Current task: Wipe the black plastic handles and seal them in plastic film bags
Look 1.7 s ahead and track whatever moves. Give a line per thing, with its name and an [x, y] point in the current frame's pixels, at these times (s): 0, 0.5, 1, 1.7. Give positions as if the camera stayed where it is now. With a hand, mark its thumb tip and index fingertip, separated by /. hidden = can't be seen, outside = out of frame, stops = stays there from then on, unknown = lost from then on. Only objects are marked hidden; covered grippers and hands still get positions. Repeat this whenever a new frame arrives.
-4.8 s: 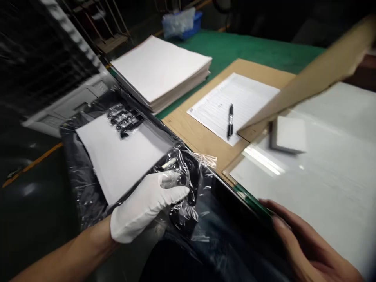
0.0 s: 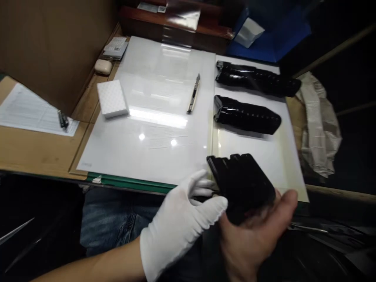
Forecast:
short stack of black plastic handles: [243, 185] [249, 156] stops
left hand: [227, 196]/[222, 176] [243, 156]/[236, 166] [108, 209]/[109, 253] [110, 205]/[102, 238]
right hand: [214, 193]/[292, 188] [244, 174]/[314, 168] [172, 198]/[161, 207] [158, 197]/[151, 213]

